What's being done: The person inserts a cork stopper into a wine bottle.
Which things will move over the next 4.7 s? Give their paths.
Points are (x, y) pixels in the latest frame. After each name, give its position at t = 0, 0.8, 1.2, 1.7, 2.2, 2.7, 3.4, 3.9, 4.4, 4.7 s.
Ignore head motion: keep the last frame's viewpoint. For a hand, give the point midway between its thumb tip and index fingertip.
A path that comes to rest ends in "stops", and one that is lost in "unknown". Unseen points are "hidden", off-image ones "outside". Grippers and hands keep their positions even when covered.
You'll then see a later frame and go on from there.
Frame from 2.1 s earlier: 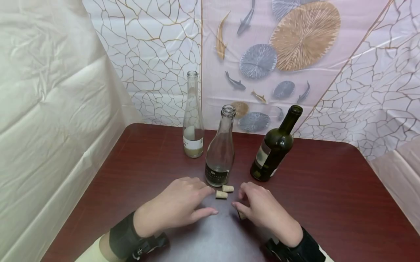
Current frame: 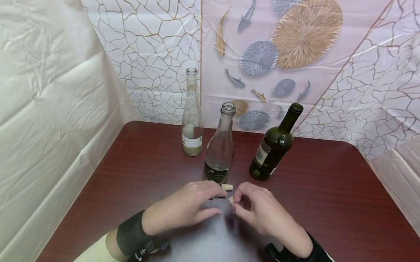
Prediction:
tan cork stopper: (232, 200) (227, 212) (227, 208) (227, 194) (229, 195) (230, 198) (232, 200) (235, 199) (239, 200) (241, 200)
left hand: (228, 203) (231, 210) (229, 204) (224, 194) (226, 197) (229, 200) (230, 203) (221, 184) (210, 148) (219, 131)
right hand: (239, 203) (233, 214) (236, 208) (243, 190) (241, 191) (239, 193) (240, 195) (244, 195) (248, 196) (249, 196)

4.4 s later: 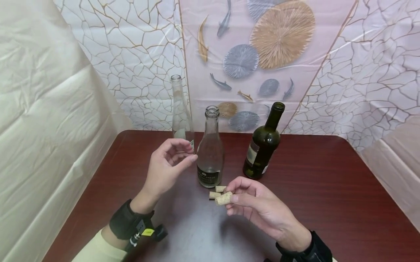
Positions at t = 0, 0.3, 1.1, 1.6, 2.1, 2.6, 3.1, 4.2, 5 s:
tan cork stopper: (224, 199) (226, 199) (227, 198) (225, 199) (221, 199) (217, 198) (218, 199) (218, 189) (207, 159)
clear bottle with black label: (211, 152) (211, 152) (210, 152) (204, 159) (197, 170) (193, 177) stops
left hand: (197, 151) (204, 133) (216, 126) (209, 133) (201, 143) (195, 151) (195, 152) stops
right hand: (234, 194) (235, 194) (235, 194) (234, 194) (230, 195) (225, 194) (226, 195) (226, 183) (212, 156)

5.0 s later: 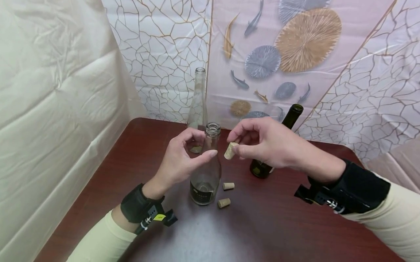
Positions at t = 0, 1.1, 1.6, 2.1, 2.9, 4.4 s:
tan cork stopper: (230, 151) (219, 126) (214, 120) (213, 123) stops
right hand: (235, 148) (223, 121) (218, 115) (215, 120) stops

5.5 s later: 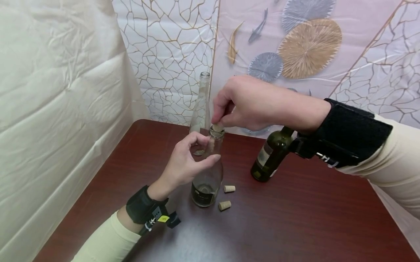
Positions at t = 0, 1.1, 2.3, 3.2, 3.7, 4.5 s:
tan cork stopper: (217, 127) (224, 118) (242, 95) stops
clear bottle with black label: (208, 172) (213, 164) (230, 137) stops
left hand: (218, 151) (224, 141) (217, 142) (180, 174) (180, 175) (179, 177)
right hand: (223, 126) (273, 174) (268, 183) (264, 184) (261, 184) (223, 201)

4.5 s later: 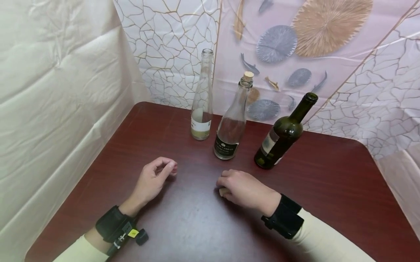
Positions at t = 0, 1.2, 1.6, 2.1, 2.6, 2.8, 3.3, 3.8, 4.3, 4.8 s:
tan cork stopper: (224, 191) (225, 162) (230, 157) (229, 156) (230, 166) (231, 170) (232, 171) (230, 170) (230, 166) (236, 160)
left hand: (180, 165) (221, 166) (233, 160) (231, 159) (232, 167) (233, 170) (233, 171) (232, 170) (229, 167) (204, 109)
right hand: (225, 190) (230, 162) (239, 154) (245, 154) (244, 164) (241, 167) (240, 169) (238, 169) (238, 164) (245, 160)

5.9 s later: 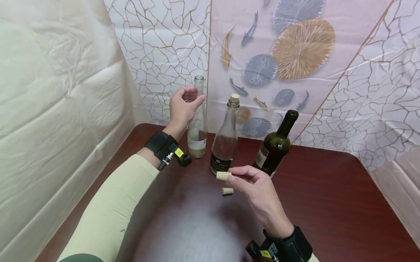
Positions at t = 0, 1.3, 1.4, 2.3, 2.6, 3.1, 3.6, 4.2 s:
tan cork stopper: (224, 176) (224, 175) (225, 175) (224, 175) (223, 175) (220, 162) (213, 145) (209, 127)
clear bottle with white label: (198, 122) (192, 143) (192, 146) (193, 160) stops
left hand: (205, 94) (201, 115) (201, 118) (203, 134) stops
right hand: (232, 174) (232, 172) (232, 172) (232, 172) (231, 171) (228, 158) (219, 140) (215, 121)

